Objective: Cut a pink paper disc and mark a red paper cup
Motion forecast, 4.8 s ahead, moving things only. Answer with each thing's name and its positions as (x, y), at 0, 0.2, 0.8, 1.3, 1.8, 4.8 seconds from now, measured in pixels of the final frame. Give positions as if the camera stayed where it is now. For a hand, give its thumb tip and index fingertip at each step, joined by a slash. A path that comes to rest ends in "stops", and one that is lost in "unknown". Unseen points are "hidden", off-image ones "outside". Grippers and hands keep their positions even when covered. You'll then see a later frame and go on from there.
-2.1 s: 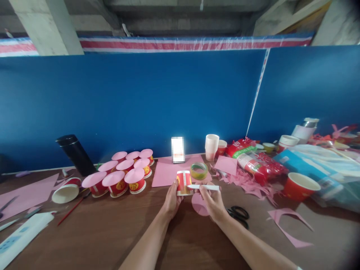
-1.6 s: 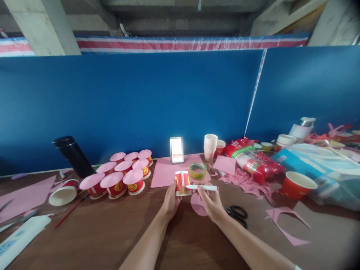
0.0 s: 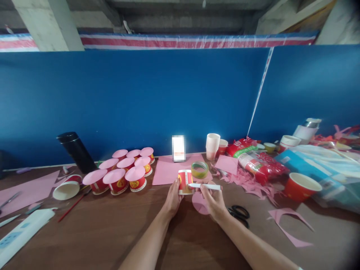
right hand: (201, 184)/(198, 189) (200, 185)/(197, 188) (201, 184)/(197, 186) (201, 184)/(197, 186) (202, 184)/(199, 187) (198, 188)/(196, 178)

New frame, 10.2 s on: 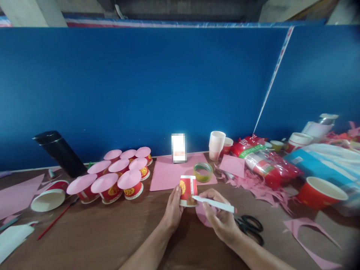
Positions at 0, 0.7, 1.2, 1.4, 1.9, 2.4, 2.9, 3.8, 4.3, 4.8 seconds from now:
right hand: (204, 203)/(201, 200) (203, 203)/(200, 201) (203, 202)/(200, 201) (203, 201)/(200, 201) (204, 200)/(202, 201) (205, 199)/(203, 199) (203, 202)/(200, 202) (203, 205)/(199, 205) (202, 206)/(200, 205) (203, 206)/(201, 208)

